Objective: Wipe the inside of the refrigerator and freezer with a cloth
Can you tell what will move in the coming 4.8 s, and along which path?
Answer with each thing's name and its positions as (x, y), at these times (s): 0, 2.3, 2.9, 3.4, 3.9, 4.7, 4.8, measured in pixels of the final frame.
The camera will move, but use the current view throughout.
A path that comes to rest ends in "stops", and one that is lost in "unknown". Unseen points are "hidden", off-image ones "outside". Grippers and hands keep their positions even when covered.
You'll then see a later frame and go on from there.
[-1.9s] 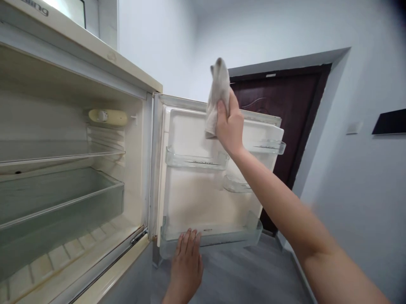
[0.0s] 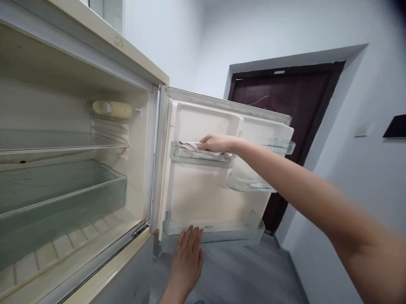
white cloth: (202, 151) hidden (255, 164) (258, 108) (263, 122) (248, 132) (249, 133)

